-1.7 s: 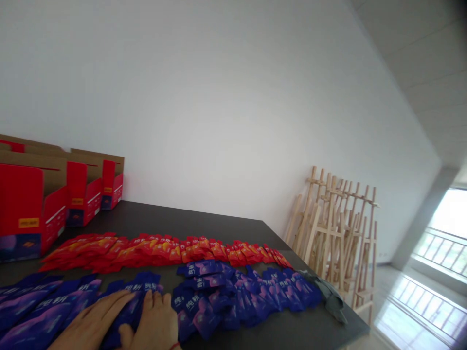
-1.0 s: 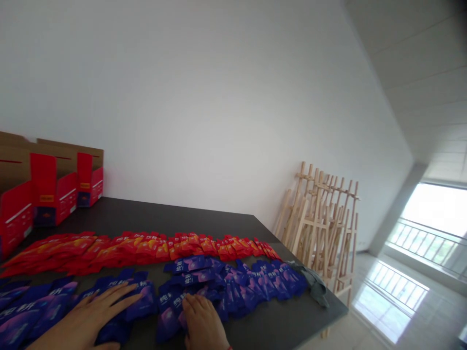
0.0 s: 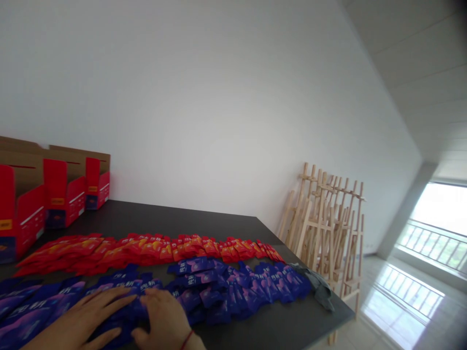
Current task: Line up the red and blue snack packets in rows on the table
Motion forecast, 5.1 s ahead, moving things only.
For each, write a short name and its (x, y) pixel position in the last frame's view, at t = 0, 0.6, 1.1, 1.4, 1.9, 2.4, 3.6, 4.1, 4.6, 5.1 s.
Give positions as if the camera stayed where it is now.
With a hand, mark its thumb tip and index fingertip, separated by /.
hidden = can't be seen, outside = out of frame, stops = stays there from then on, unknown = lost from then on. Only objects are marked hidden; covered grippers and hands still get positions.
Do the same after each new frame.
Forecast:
left hand: (113, 326)/(131, 298) (112, 315)/(123, 288) unknown
right hand: (129, 337)/(138, 299) (181, 312)/(177, 297) (105, 320)/(121, 292) (133, 300)/(140, 287) (124, 320)/(132, 302) (111, 349)/(133, 305) (137, 341)/(147, 286) (137, 332)/(147, 288) (147, 293)/(147, 283) (138, 323)/(138, 290)

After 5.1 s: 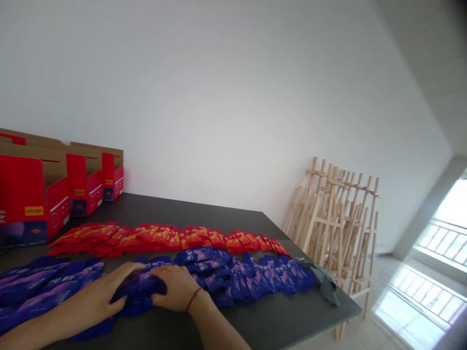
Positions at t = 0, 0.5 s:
pile of blue snack packets: (143, 286) (154, 285)
left hand: (118, 297)/(144, 273) (131, 303)/(156, 281)
right hand: (150, 301)/(150, 273) (172, 300)/(174, 281)

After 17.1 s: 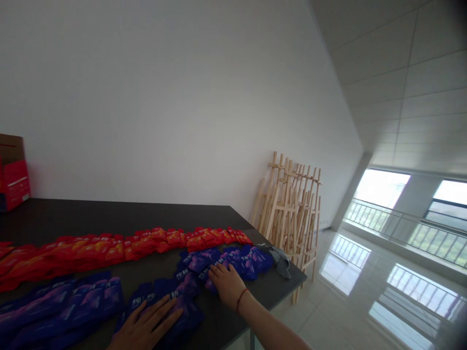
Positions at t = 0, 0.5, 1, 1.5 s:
pile of blue snack packets: hidden hidden (169, 301) (169, 277)
small bunch of blue snack packets: (217, 276) (197, 284) (195, 301) (192, 281)
right hand: (215, 290)/(207, 274) (191, 290)/(178, 282) (191, 323)/(186, 285) (188, 304)/(185, 267)

